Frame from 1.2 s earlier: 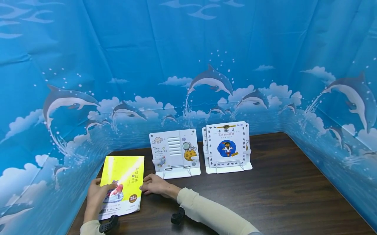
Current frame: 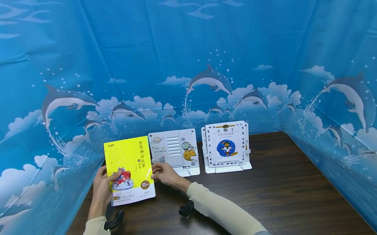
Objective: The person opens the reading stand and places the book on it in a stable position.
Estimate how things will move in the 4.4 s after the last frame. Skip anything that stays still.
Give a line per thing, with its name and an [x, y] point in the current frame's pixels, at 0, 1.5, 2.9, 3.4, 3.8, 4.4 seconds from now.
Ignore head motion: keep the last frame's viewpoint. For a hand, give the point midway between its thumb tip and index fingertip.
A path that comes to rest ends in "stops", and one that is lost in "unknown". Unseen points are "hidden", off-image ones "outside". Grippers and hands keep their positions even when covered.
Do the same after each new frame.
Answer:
yellow book: [130, 170] [162, 137] [172, 139] [172, 140] [172, 143] [172, 146]
left hand: [112, 166] [143, 137] [152, 138] [153, 140] [152, 142] [151, 145]
right hand: [145, 174] [178, 139] [187, 140] [188, 143] [188, 145] [188, 148]

